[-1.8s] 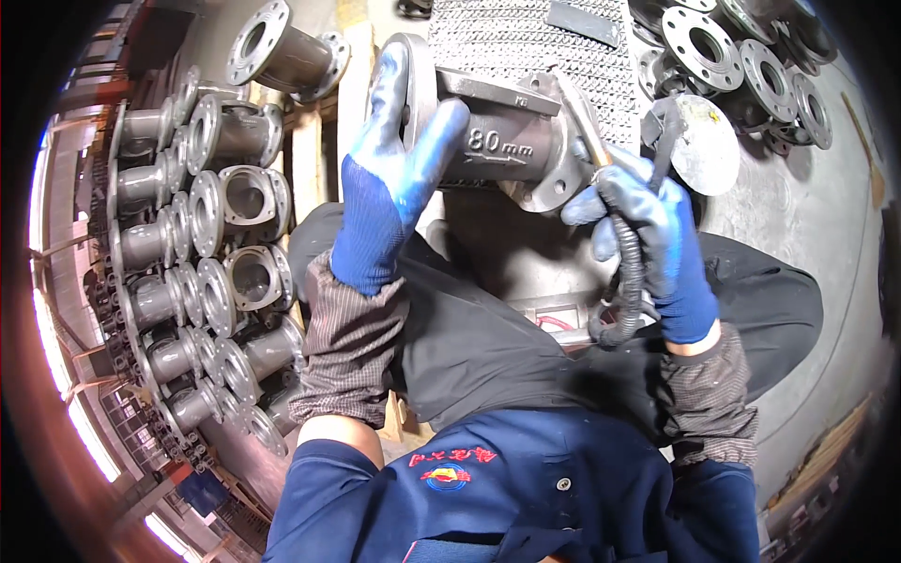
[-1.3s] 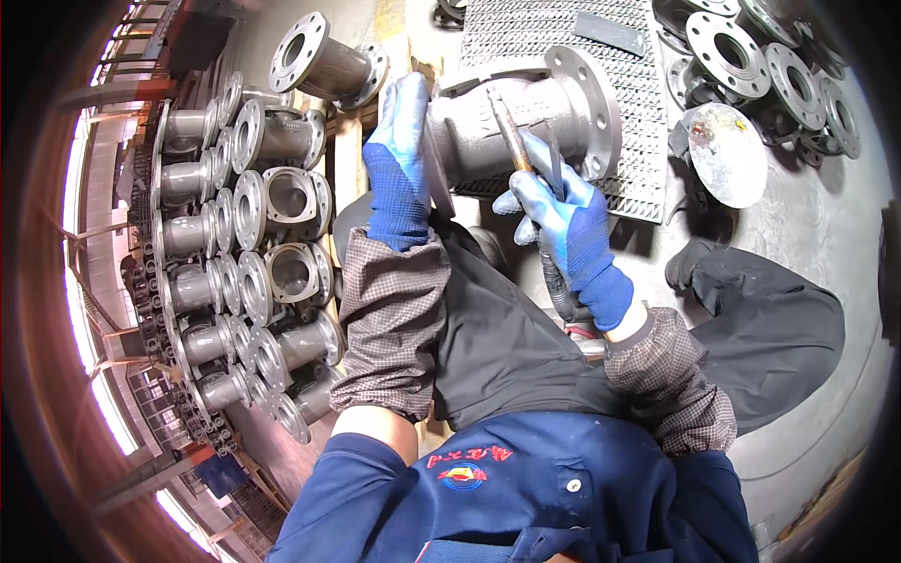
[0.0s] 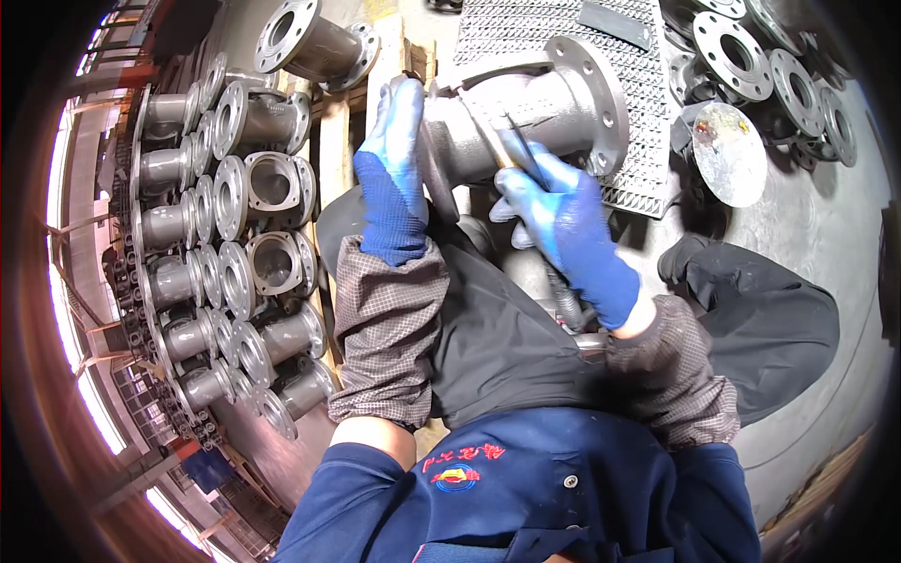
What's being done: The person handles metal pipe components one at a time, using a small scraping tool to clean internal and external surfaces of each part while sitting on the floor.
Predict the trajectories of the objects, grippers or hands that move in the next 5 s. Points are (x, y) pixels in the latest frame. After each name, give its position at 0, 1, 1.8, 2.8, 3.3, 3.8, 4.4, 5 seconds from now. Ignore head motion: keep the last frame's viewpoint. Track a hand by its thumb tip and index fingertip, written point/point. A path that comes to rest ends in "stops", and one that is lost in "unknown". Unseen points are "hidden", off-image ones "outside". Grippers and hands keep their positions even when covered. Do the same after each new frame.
grey flanged metal valve body marked 80mm: (518, 124) (510, 124) (508, 139) (523, 133) (510, 114) (493, 119) (510, 127) (529, 126)
pneumatic pencil grinder with black hose: (496, 145) (619, 115) (616, 85) (627, 85) (620, 83) (612, 92) (652, 40) (411, 99)
flat pointed steel scraper blade: (524, 155) (650, 86) (651, 66) (658, 58) (647, 68) (618, 45) (687, 35) (475, 58)
left hand: (420, 128)/(420, 82) (395, 111)/(418, 94) (404, 155)/(397, 102) (475, 123)/(424, 54) (466, 72)/(405, 39) (401, 53)/(400, 24) (427, 67)/(418, 26) (395, 56)/(456, 32)
right hand: (507, 178)/(510, 141) (615, 103)/(616, 84) (618, 82)/(608, 80) (624, 64)/(613, 73) (617, 75)/(612, 80) (598, 83)/(591, 77) (645, 47)/(644, 31) (460, 113)/(427, 119)

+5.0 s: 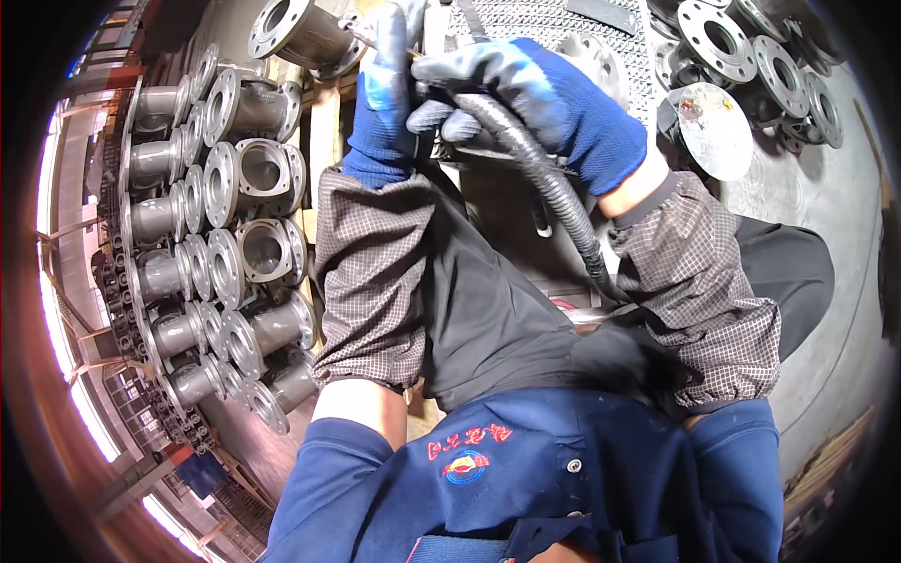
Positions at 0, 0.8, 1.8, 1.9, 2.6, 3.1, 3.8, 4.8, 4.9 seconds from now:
grey flanged metal valve body marked 80mm: (524, 93) (509, 93) (520, 75) (524, 80) (494, 113) (465, 134) (475, 131) (492, 120) (501, 119)
pneumatic pencil grinder with black hose: (411, 63) (544, 22) hidden hidden (609, 78) stops
flat pointed steel scraper blade: (474, 25) hidden hidden hidden (624, 120) (606, 137) (630, 103) (670, 63) (649, 46)
left hand: (397, 24)/(454, 7) (406, 13)/(441, 5) (460, 54)/(426, 5) (454, 59)/(422, 10) (453, 105)/(398, 52) (402, 173)/(370, 132) (415, 161)/(391, 136) (439, 136)/(415, 114) (465, 129)/(429, 94)
right hand: (459, 74)/(426, 83) (554, 80)/(559, 76) (625, 98)/(612, 84) (626, 115)/(614, 99) (602, 110)/(583, 109) (589, 119)/(567, 121) (611, 99)/(584, 104) (654, 66)/(631, 60) (609, 57)/(589, 38)

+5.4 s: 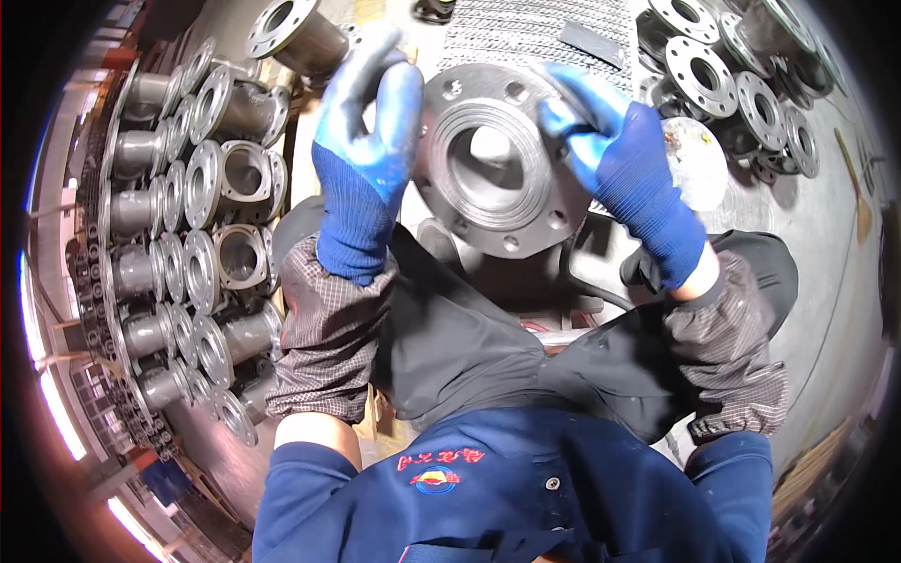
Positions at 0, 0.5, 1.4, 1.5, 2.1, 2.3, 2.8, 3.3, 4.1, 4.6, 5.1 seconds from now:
grey flanged metal valve body marked 80mm: (496, 158) (521, 141) (489, 133) (485, 127) (529, 123) (533, 127) (529, 118) (536, 116) (531, 116) (533, 114) (540, 117)
flat pointed steel scraper blade: (547, 154) (426, 256) (650, 114) (624, 119) (654, 135) (657, 134) (643, 150) (600, 135) (585, 125) stops
left hand: (424, 77)/(400, 44) (373, 116)/(418, 106) (380, 54)/(410, 66) (378, 53)/(418, 62) (437, 54)/(454, 54) (438, 62)/(439, 64) (452, 88)/(440, 84) (458, 88)/(436, 93) (459, 91)/(439, 97) (451, 104)/(449, 99) (440, 115)/(443, 111)
right hand: (546, 118)/(548, 81) (470, 231)/(466, 146) (622, 112)/(614, 119) (604, 123)/(602, 123) (632, 136)/(624, 135) (633, 145)/(633, 139) (627, 173)/(649, 149) (623, 158)/(616, 127) (611, 160)/(595, 127) (606, 157)/(593, 124) (603, 157)/(593, 125)

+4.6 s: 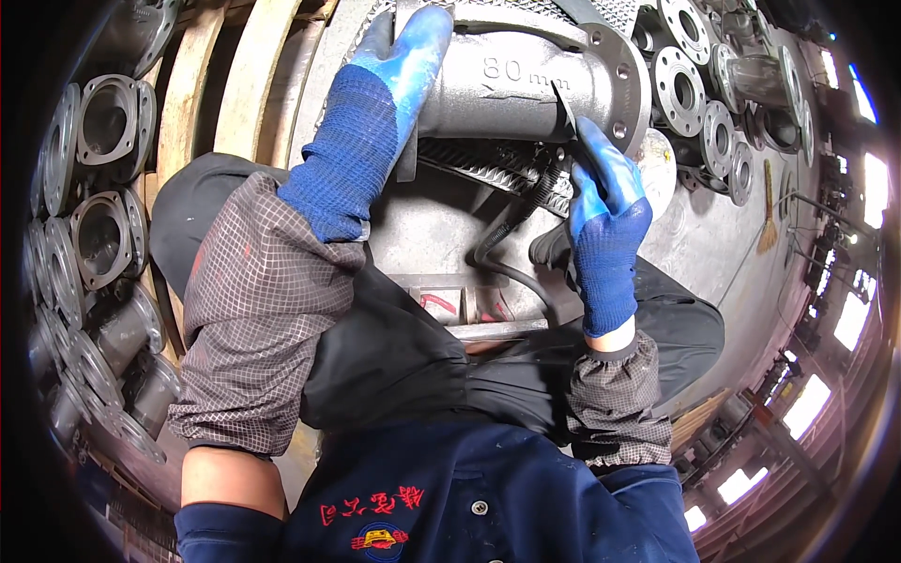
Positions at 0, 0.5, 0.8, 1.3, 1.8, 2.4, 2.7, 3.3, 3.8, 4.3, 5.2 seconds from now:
flat pointed steel scraper blade: (569, 115) (570, 116) (572, 116) (576, 117) (579, 122) (589, 110) (590, 121) (589, 124) (586, 120) (587, 120) (603, 99)
left hand: (410, 46)/(399, 34) (382, 55)/(380, 45) (399, 50)/(397, 36) (404, 45)/(403, 29) (406, 57)/(408, 39) (424, 49)/(413, 39) (411, 58)/(409, 40) (376, 54)/(400, 48) (410, 53)/(418, 35) (429, 54)/(419, 39) (414, 50)/(421, 33)
right hand: (585, 166)/(588, 127) (580, 163)/(586, 127) (579, 163)/(587, 125) (583, 163)/(589, 127) (594, 175)/(599, 130) (624, 153)/(607, 110) (628, 172)/(608, 127) (620, 175)/(607, 126) (624, 180)/(606, 120) (615, 171)/(607, 126) (652, 133)/(620, 98)

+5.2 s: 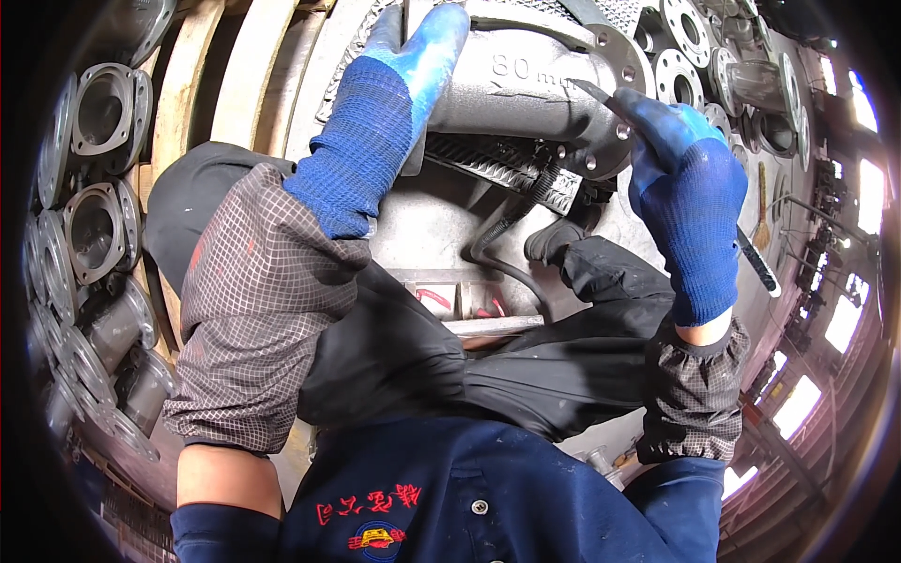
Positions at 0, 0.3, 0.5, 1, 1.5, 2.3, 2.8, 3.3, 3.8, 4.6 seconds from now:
flat pointed steel scraper blade: (608, 100) (603, 98) (601, 98) (598, 99) (597, 102) (597, 123) stops
left hand: (421, 43)/(427, 26) (423, 41)/(431, 21) (423, 44)/(428, 24) (437, 36)/(435, 17) (453, 19)/(443, 12) (447, 23)/(446, 13) (432, 31)/(454, 14) (456, 24)/(445, 15) (424, 43)/(436, 22) unknown
right hand: (655, 135)/(626, 99) (654, 132)/(619, 91) (653, 133)/(616, 92) (648, 135)/(615, 95) (651, 138)/(613, 97) (632, 173)/(617, 128) (627, 169)/(610, 123) (624, 174)/(606, 122) (616, 170)/(612, 124) (626, 163)/(608, 123)

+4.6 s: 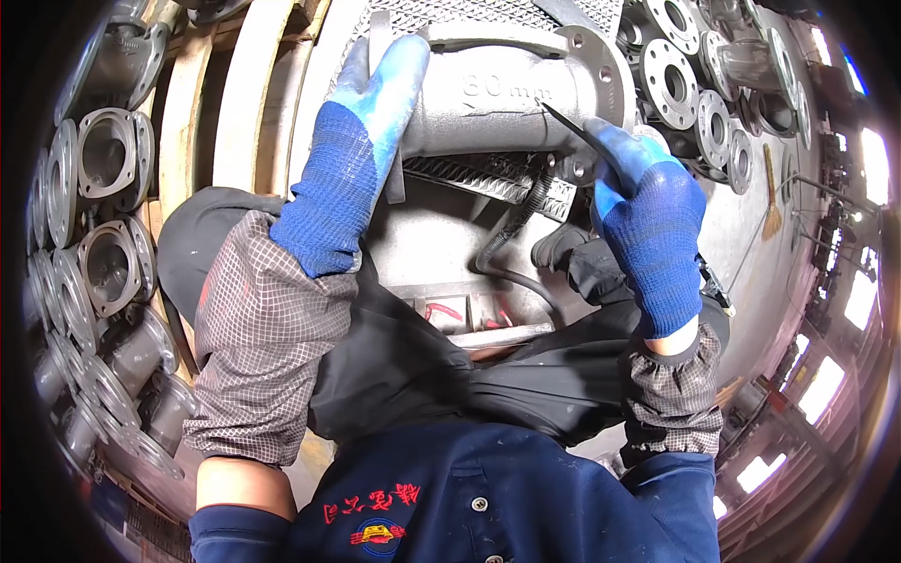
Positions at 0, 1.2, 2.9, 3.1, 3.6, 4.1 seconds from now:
grey flanged metal valve body marked 80mm: hidden (477, 98) (451, 150) (458, 149) (464, 148) (465, 148)
flat pointed steel scraper blade: (577, 129) (672, 121) (502, 163) stops
right hand: (615, 166)/(593, 127) (675, 162)/(685, 127) (526, 198)/(522, 164) (529, 192)/(524, 158) stops

